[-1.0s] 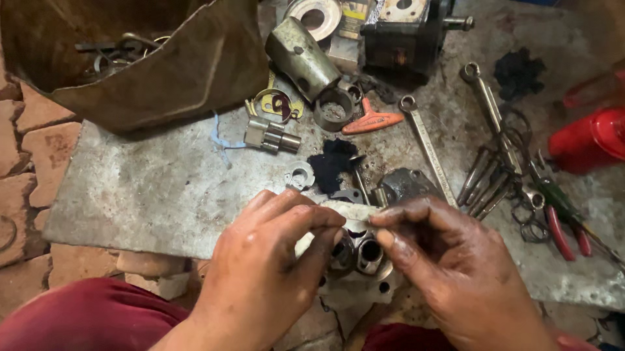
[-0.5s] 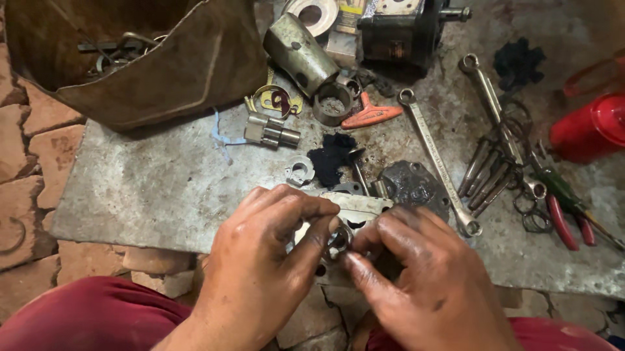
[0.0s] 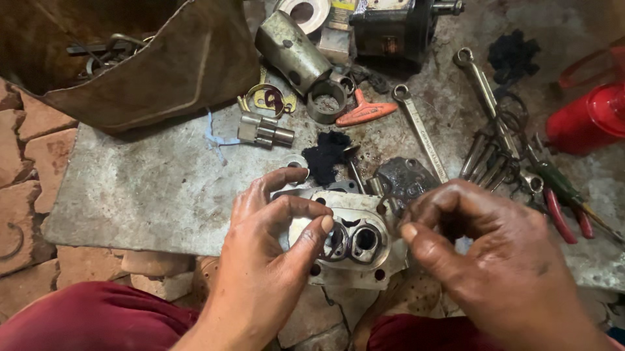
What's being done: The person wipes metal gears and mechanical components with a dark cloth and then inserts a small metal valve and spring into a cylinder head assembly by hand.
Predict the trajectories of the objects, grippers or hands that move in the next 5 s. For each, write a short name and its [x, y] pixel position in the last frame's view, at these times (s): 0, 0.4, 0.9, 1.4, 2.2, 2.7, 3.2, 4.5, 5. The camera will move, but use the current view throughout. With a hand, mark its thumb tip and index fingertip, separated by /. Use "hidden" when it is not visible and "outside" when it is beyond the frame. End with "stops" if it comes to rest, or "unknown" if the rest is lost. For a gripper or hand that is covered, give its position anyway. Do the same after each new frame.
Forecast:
thin brownish seal ring: [393, 215] [393, 219] [390, 221] [383, 227] [382, 226] [380, 220] [383, 220] [379, 222] [374, 231]
left hand: [326, 224]/[323, 216] [323, 253]/[326, 210] [333, 271]/[335, 219] [335, 269]/[339, 219] [336, 266]/[335, 219] [337, 267]/[338, 222] [333, 238]/[334, 213] [324, 244]/[325, 224] [341, 265]/[341, 223]
right hand: [411, 243]/[417, 234] [417, 246]/[421, 235] [411, 246]/[418, 237] [411, 242]/[404, 206] [402, 235]/[386, 205] [396, 231]/[380, 204] [401, 232]/[380, 208] [393, 236]/[379, 214] [390, 240]/[380, 214]

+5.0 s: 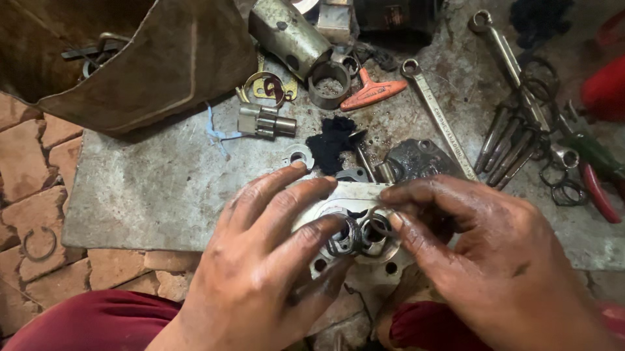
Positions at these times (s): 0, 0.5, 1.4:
left hand: [344, 263]/[340, 219] [338, 261]/[331, 216] [343, 257]/[321, 216]

